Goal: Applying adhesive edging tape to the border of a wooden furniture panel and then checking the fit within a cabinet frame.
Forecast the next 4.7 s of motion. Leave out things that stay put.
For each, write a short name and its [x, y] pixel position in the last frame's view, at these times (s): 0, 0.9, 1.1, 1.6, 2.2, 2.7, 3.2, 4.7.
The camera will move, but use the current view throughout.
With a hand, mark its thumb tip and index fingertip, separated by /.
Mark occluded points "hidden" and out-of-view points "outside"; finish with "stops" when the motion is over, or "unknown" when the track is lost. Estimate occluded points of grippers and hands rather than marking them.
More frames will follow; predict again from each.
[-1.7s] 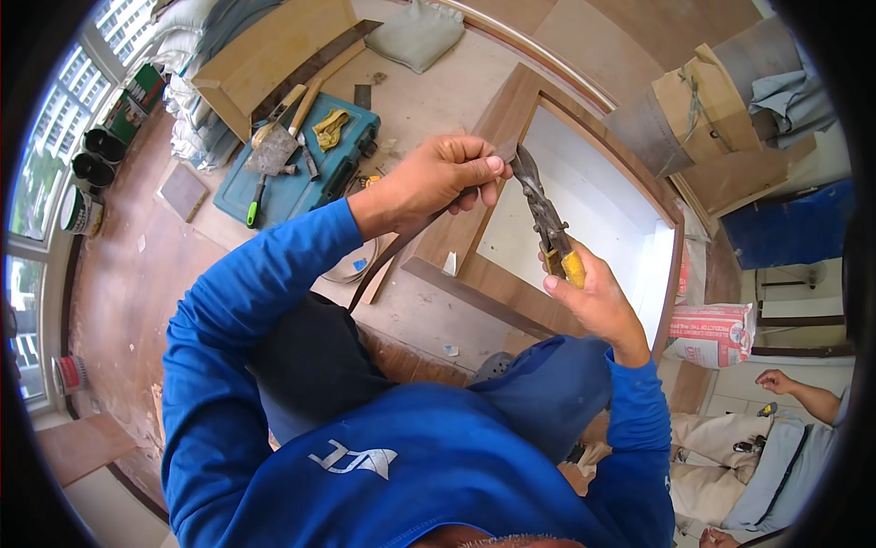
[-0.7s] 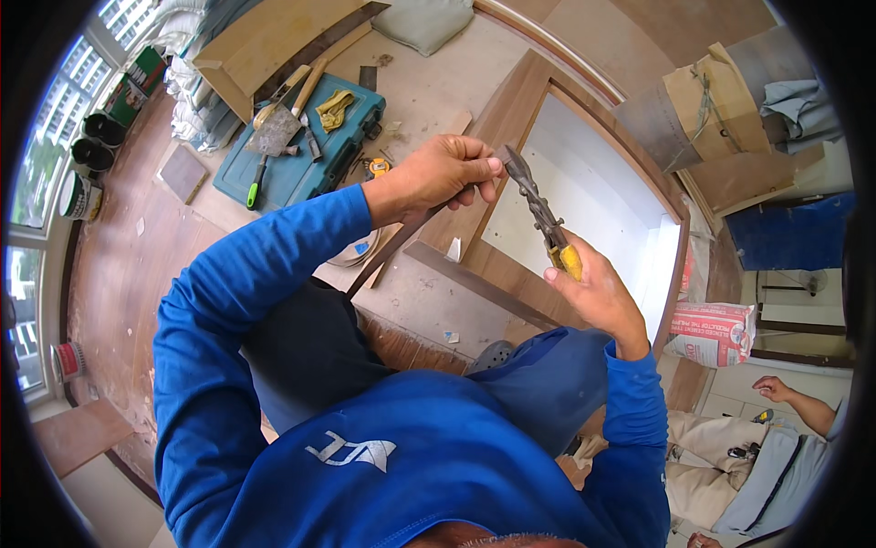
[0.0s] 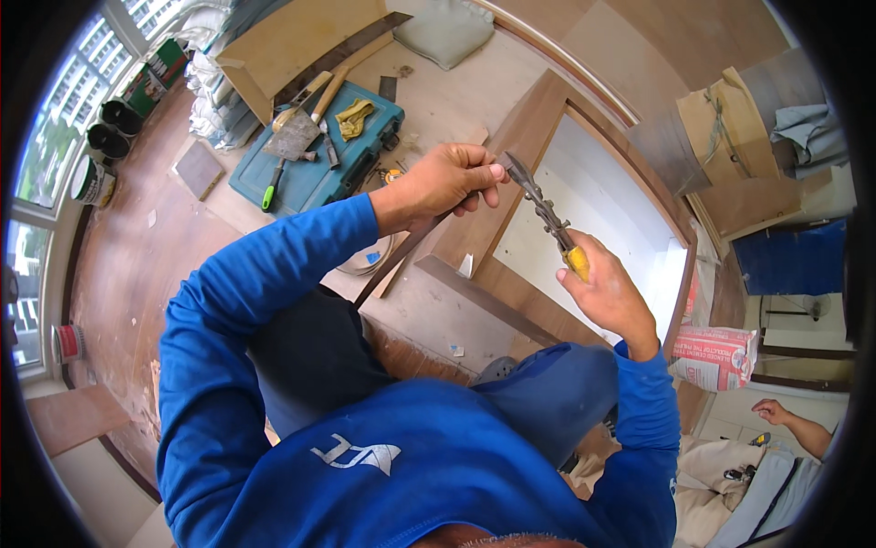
yellow-handled tin snips: [556, 226] [612, 226] [591, 241] [594, 270] [593, 283] stops
brown edging tape strip: [390, 263] [408, 237] [435, 243] [528, 262] [521, 301] [493, 283] [465, 259] [490, 260]
left hand: [500, 166]/[503, 180] [475, 135]/[486, 139] [467, 139]/[478, 126] [481, 137]/[490, 126] [532, 202]/[539, 196] [547, 202]/[554, 201] [529, 171]/[541, 168] [495, 154]/[504, 149]
right hand: [563, 268]/[567, 231] [594, 243]/[601, 235] [586, 259]/[596, 254] [574, 281]/[597, 278] [649, 337]/[660, 336] [625, 547]/outside [644, 341]/[649, 322] [504, 262]/[502, 265]

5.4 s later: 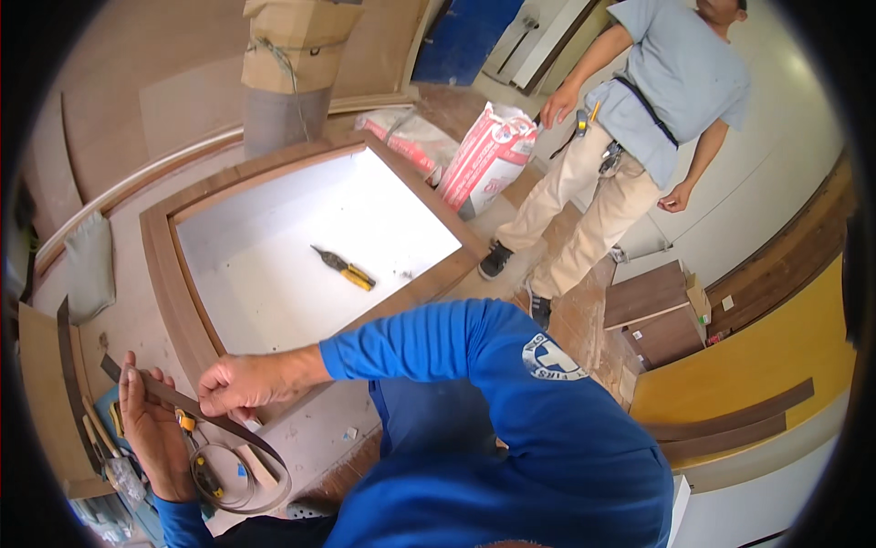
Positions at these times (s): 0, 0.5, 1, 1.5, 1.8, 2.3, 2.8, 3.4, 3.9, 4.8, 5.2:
brown edging tape strip: [246, 436] [250, 438] [239, 433] [246, 428] [241, 431] [233, 461] [227, 471] stops
left hand: [126, 373]/[127, 350] [158, 367]/[160, 346] [146, 367]/[148, 349] [135, 358]/[140, 343] [127, 360]/[131, 346] [102, 396]/[107, 397] [121, 357]/[117, 359] [147, 366]/[137, 368] [134, 366]/[129, 363] [160, 352]/[147, 367] [152, 363]/[142, 373]
right hand: [207, 413]/[213, 414] [213, 408]/[221, 413] [212, 382]/[216, 387] [221, 364]/[222, 365] [227, 354]/[227, 359] [197, 335]/[200, 345] [484, 159]/[472, 161] [647, 320]/[650, 327] [646, 300]/[662, 304] [660, 320]/[670, 321] [650, 318]/[656, 324]

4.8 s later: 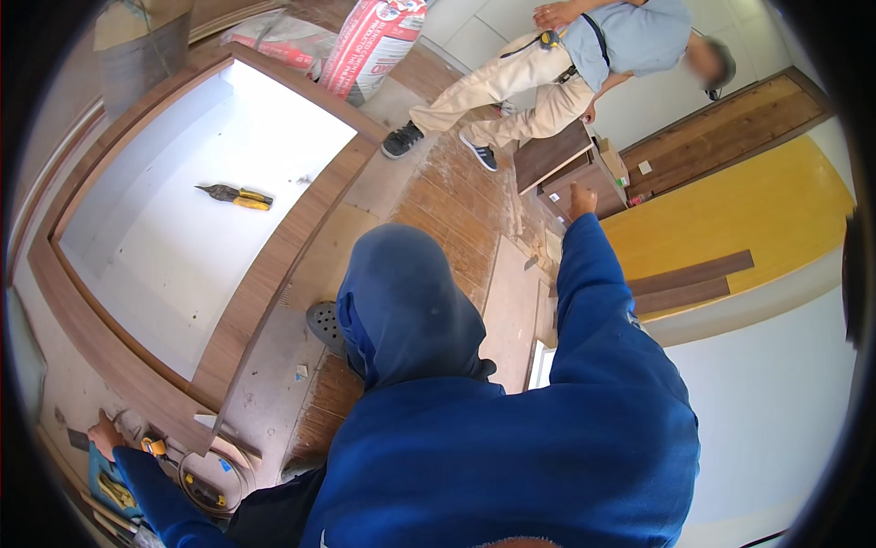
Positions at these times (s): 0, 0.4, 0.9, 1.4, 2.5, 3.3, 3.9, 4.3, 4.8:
wood-grain cabinet door panel: [552, 153] [552, 153] [552, 153] [524, 121] [433, 15] [182, 5] [149, 214] [157, 241] [147, 263]
left hand: [88, 423]/[88, 449] [89, 442]/[89, 460] [86, 432]/[93, 446] unknown
right hand: [537, 189]/[547, 189] [526, 189]/[533, 194] [537, 185]/[542, 198] [520, 125]/[540, 144] [456, 20]/[459, 17] [274, 5]/[241, 22] [216, 128]/[221, 137] [204, 150]/[210, 163] [197, 177]/[204, 192]

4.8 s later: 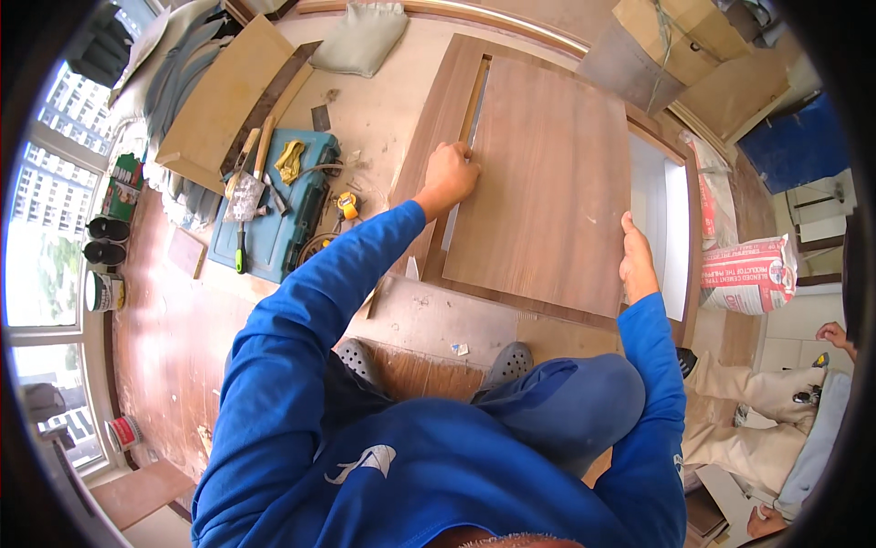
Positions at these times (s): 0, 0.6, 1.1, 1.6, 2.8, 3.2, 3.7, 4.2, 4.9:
wood-grain cabinet door panel: [543, 185] [530, 177] [526, 179] [525, 180] [525, 181] [526, 181] [526, 185] [529, 187] [526, 193]
left hand: [474, 163]/[467, 153] [465, 159]/[459, 152] [451, 197]/[456, 164] [436, 203]/[445, 177] [435, 226]/[441, 190] [433, 238]/[442, 191] [433, 241]/[442, 191] [426, 224]/[442, 199] [398, 232]/[429, 218]
right hand: [626, 206]/[616, 218] [611, 201]/[602, 214] [608, 201]/[595, 212] [622, 218]/[605, 223] [611, 227]/[599, 231] [609, 227]/[596, 231] [607, 224]/[594, 225] [614, 227]/[596, 232] [613, 236]/[595, 237]

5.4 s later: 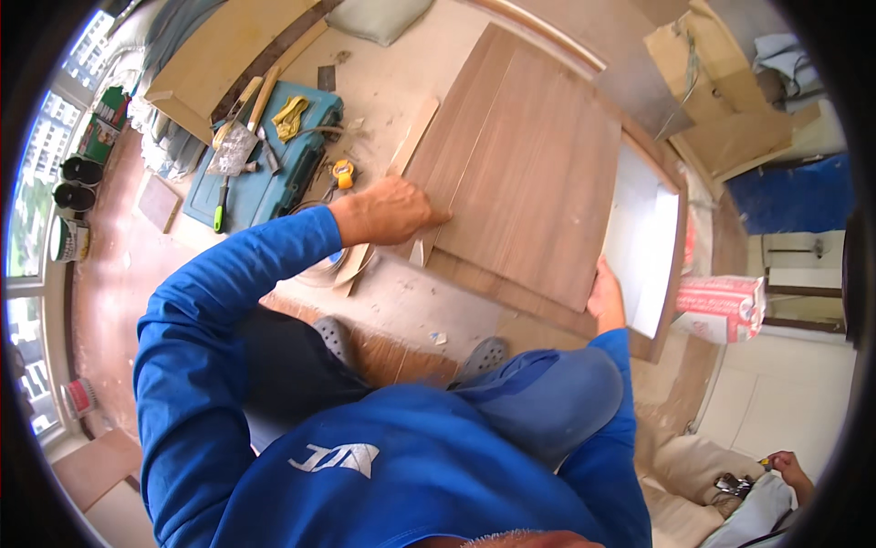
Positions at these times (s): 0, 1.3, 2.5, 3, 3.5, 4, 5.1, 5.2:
wood-grain cabinet door panel: [531, 175] [525, 181] [553, 174] [540, 177] [541, 178] [537, 174] [535, 184] [534, 183]
left hand: [424, 216]/[446, 208] [448, 265]/[456, 236] [436, 258]/[436, 240] [434, 253]/[433, 224] [439, 236]/[452, 203] [507, 121]/[509, 98] [487, 124]/[499, 90] [491, 128]/[497, 95]
right hand: [604, 251]/[585, 249] [510, 89]/[508, 70] [622, 223]/[623, 229] [605, 227]/[595, 230] [602, 216]/[596, 218] [606, 209]/[598, 215] [616, 215]/[610, 220] [618, 214]/[610, 218]

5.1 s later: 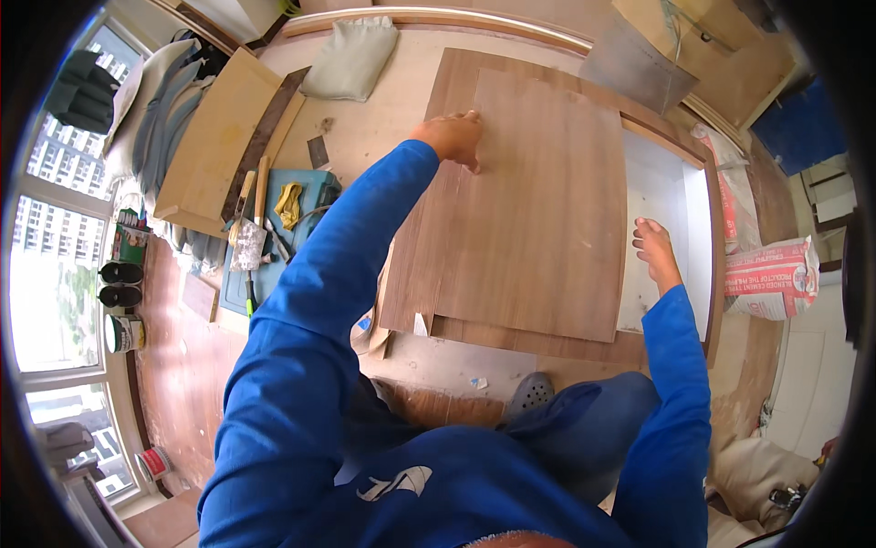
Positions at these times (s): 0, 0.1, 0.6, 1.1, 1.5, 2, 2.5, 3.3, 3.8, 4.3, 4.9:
wood-grain cabinet door panel: [538, 208] [536, 208] [533, 212] [541, 218] [537, 228] [532, 234] [532, 208] [541, 204] [534, 206] stops
left hand: [469, 162]/[472, 121] [475, 165]/[472, 126] [461, 193]/[472, 144] [456, 224]/[472, 162] [450, 236]/[470, 166] [437, 279]/[463, 212] [443, 288]/[459, 226] [449, 287]/[463, 221] [443, 291]/[456, 221] stops
right hand: [636, 213]/[632, 219] [637, 211]/[632, 216] [627, 204]/[618, 212] [625, 204]/[616, 210] [626, 204]/[618, 210] [623, 206]/[617, 212] [624, 206]/[616, 209] [619, 212]/[612, 217] [615, 210]/[610, 217] [610, 210]/[612, 218] [530, 176]/[539, 145]

